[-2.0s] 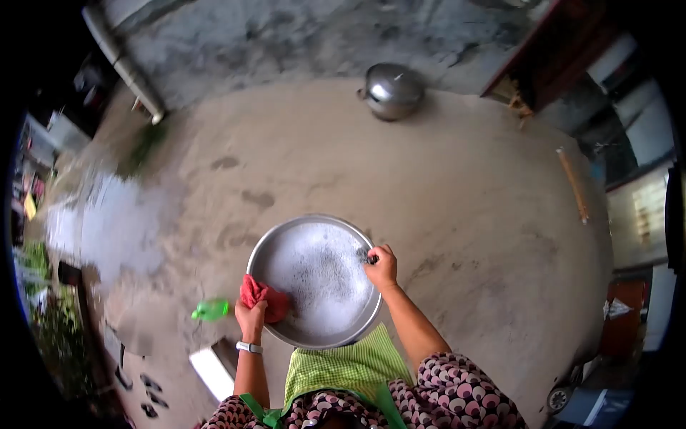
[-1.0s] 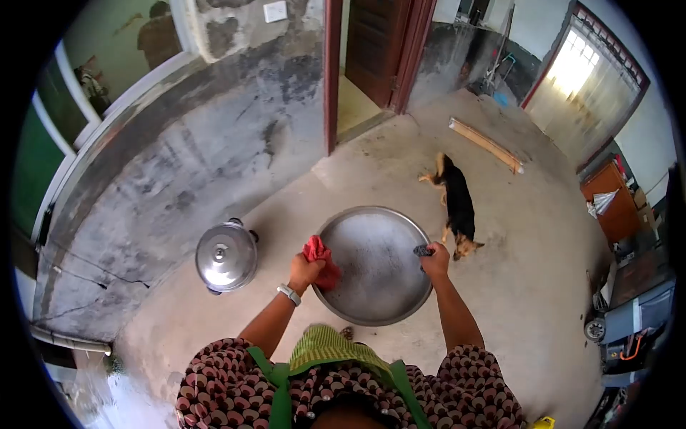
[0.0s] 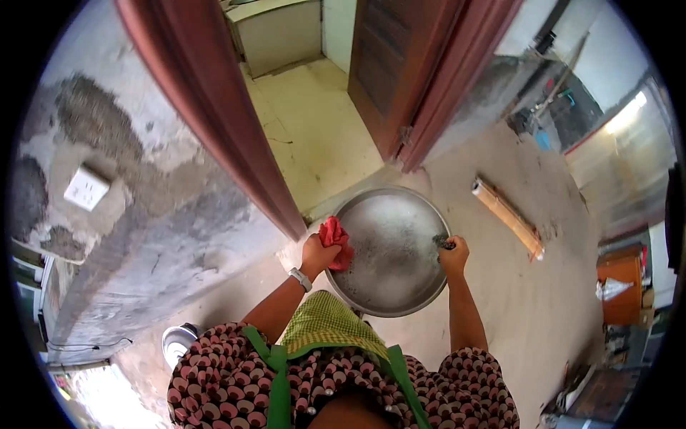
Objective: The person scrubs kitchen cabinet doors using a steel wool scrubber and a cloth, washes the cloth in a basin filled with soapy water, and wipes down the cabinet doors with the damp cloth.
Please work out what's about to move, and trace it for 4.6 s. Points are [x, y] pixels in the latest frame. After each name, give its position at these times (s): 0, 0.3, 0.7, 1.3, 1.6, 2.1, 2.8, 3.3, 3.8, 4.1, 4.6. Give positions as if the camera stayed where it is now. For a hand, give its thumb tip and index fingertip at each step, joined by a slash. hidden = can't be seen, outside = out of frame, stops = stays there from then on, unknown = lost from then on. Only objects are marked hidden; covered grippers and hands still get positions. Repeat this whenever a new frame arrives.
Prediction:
large metal basin: [387, 252] [378, 164] [375, 158] [366, 151] [347, 133] [308, 102] [272, 81] [249, 84] [233, 86] [229, 85] [212, 93]
red cloth: [337, 242] [334, 161] [335, 169] [329, 166] [311, 145] [277, 116] [250, 98] [233, 105] [217, 104] [211, 105] [200, 118]
steel wool scrubber: [443, 242] [425, 156] [409, 137] [393, 127] [379, 113] [332, 85] [289, 62] [260, 64] [245, 67] [241, 65] [220, 72]
left hand: [340, 243]/[330, 242] [337, 159]/[329, 163] [337, 167]/[331, 171] [330, 162]/[325, 168] [315, 144]/[310, 150] [280, 113]/[276, 118] [251, 96]/[248, 100] [233, 103]/[230, 108] [218, 100]/[214, 106] [215, 100]/[211, 106] [200, 115]/[197, 123]
right hand: [444, 244]/[450, 240] [427, 156]/[430, 152] [412, 141]/[414, 137] [396, 127]/[396, 123] [381, 115]/[382, 111] [335, 84]/[335, 80] [292, 62]/[291, 59] [264, 63]/[263, 60] [247, 66]/[246, 64] [244, 65]/[242, 62] [223, 71]/[221, 69]

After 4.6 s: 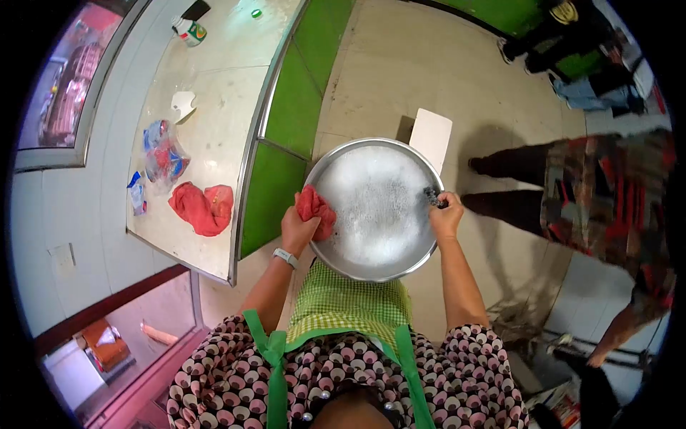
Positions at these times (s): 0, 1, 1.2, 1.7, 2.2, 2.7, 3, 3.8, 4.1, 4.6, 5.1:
large metal basin: [374, 209] [388, 180] [372, 161] [300, 131] [273, 120] [280, 124] stops
red cloth: [316, 212] [319, 177] [295, 161] [229, 146] [221, 150] [253, 141] [255, 140] [267, 133] [266, 140] [242, 132] [240, 114]
steel wool scrubber: [434, 197] [464, 167] [448, 141] [369, 98] [320, 70] [300, 91] hidden hidden hidden hidden hidden
left hand: [317, 215]/[309, 206] [323, 182]/[315, 172] [298, 164]/[293, 153] [232, 144]/[225, 140] [222, 151]/[211, 143] [271, 142]/[262, 120] [267, 130]/[268, 120] [245, 129]/[251, 129] [253, 145]/[266, 147] [233, 121]/[245, 110] [230, 109]/[245, 103]
right hand: [436, 203]/[441, 198] [464, 173]/[471, 168] [450, 148]/[456, 142] [371, 103]/[374, 97] [325, 72]/[326, 64] [306, 130]/[299, 121] [299, 120]/[299, 117] [288, 131]/[272, 118] [287, 134]/[274, 121] [242, 129]/[236, 114] [231, 107]/[234, 110]

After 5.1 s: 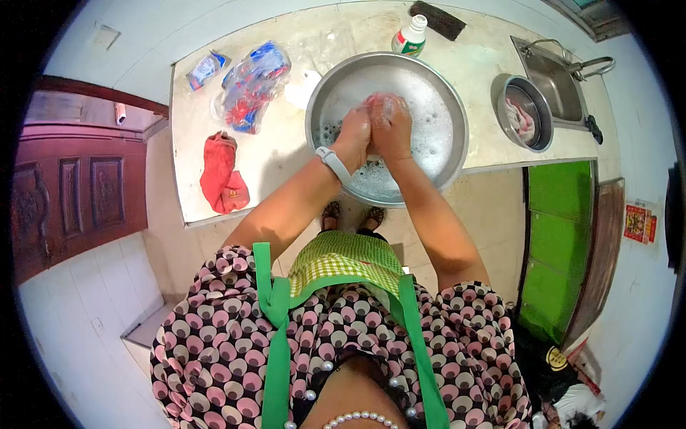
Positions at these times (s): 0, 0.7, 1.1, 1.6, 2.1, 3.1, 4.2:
red cloth: [377, 107] [359, 133] [360, 135] [372, 127] [389, 123] [382, 130] [383, 207]
left hand: [371, 94]/[387, 99] [342, 120]/[329, 111] [358, 130]/[368, 134] [359, 98]/[379, 101] [383, 104]/[391, 115] [394, 101]/[396, 115] [381, 202]/[389, 198]
right hand: [376, 98]/[374, 99] [381, 131]/[383, 121] [373, 149]/[369, 138] [381, 117]/[380, 103] [393, 105]/[396, 113] [400, 116]/[391, 116] [405, 207]/[396, 198]

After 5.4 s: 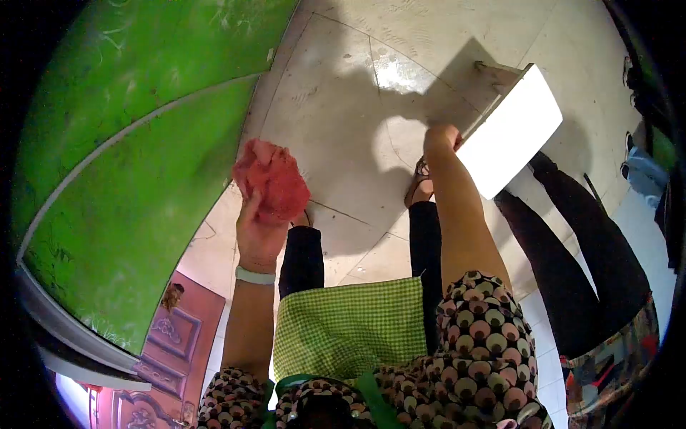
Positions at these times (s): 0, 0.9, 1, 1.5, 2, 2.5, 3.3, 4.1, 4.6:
red cloth: [272, 180] [261, 170] [263, 171] [274, 119] [253, 114] [250, 124] [175, 316] [165, 179] [147, 170]
small white-topped stool: [510, 129] [334, 218] [334, 218] [362, 229] [358, 224] hidden hidden hidden hidden
left hand: [256, 189]/[259, 162] [245, 182]/[248, 156] [248, 182]/[251, 157] [259, 125]/[257, 97] [241, 120]/[240, 91] [240, 134]/[228, 98] [155, 234]/[158, 195] [153, 240]/[155, 222] [154, 270]/[153, 250]
right hand: [435, 145]/[438, 141] [335, 136]/[338, 129] [373, 158]/[378, 156] [404, 196]/[407, 197] [393, 220]/[394, 222] [276, 119]/[260, 103] [151, 364]/[124, 341] [167, 188]/[151, 187] [143, 195]/[136, 188]

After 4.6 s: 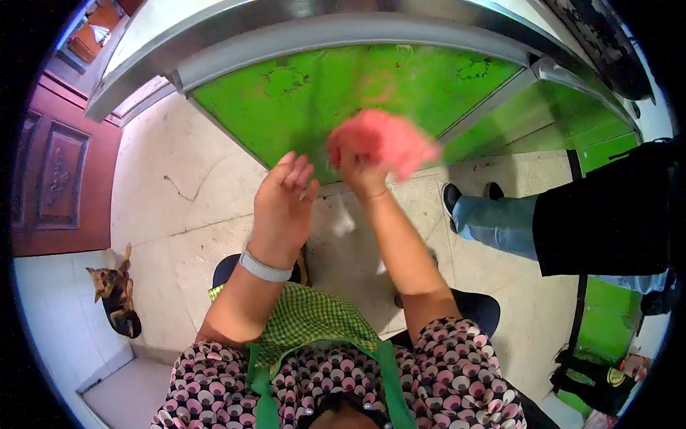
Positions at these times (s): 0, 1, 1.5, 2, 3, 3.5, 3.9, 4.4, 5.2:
red cloth: [381, 144] [323, 106] [305, 114] [533, 90] [466, 129] [452, 115] [372, 161] [388, 167] [396, 173]
left hand: [288, 158]/[294, 153] [232, 150]/[235, 131] [231, 143]/[234, 129] [242, 146]/[241, 131] [254, 152]/[252, 137] [257, 158]/[253, 139] [268, 171]/[279, 164] [302, 167]/[311, 163] [315, 166]/[324, 161]
right hand: [340, 137]/[346, 129] [298, 125]/[296, 106] [274, 126]/[280, 114] [500, 78]/[515, 77] [435, 110]/[429, 106] [420, 110]/[451, 100] [370, 150]/[384, 141] [405, 154]/[399, 150] [414, 155]/[405, 164]

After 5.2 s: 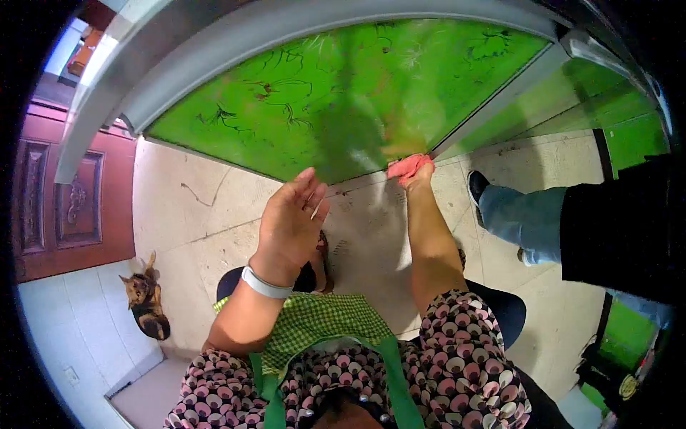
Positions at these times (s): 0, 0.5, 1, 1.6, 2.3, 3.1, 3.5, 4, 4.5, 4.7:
red cloth: [408, 167] [451, 141] [351, 185] [420, 157] [347, 141] [276, 182] [303, 188] [251, 195] [283, 190] [300, 188]
left hand: [297, 176]/[310, 169] [278, 190]/[287, 179] [270, 180]/[279, 175] [220, 188]/[225, 183] [201, 192]/[207, 188] [211, 188]/[217, 186] [205, 186]/[210, 182] [206, 189]/[212, 187] [182, 196]/[189, 187] [180, 197]/[191, 185]
right hand: [428, 146]/[417, 157] [468, 123]/[451, 127] [348, 169]/[338, 178] [422, 139]/[422, 153] [375, 104]/[323, 115] [281, 146]/[267, 160] [298, 175]/[295, 187] [244, 159]/[234, 161] [266, 187]/[280, 176] [277, 190]/[288, 183]

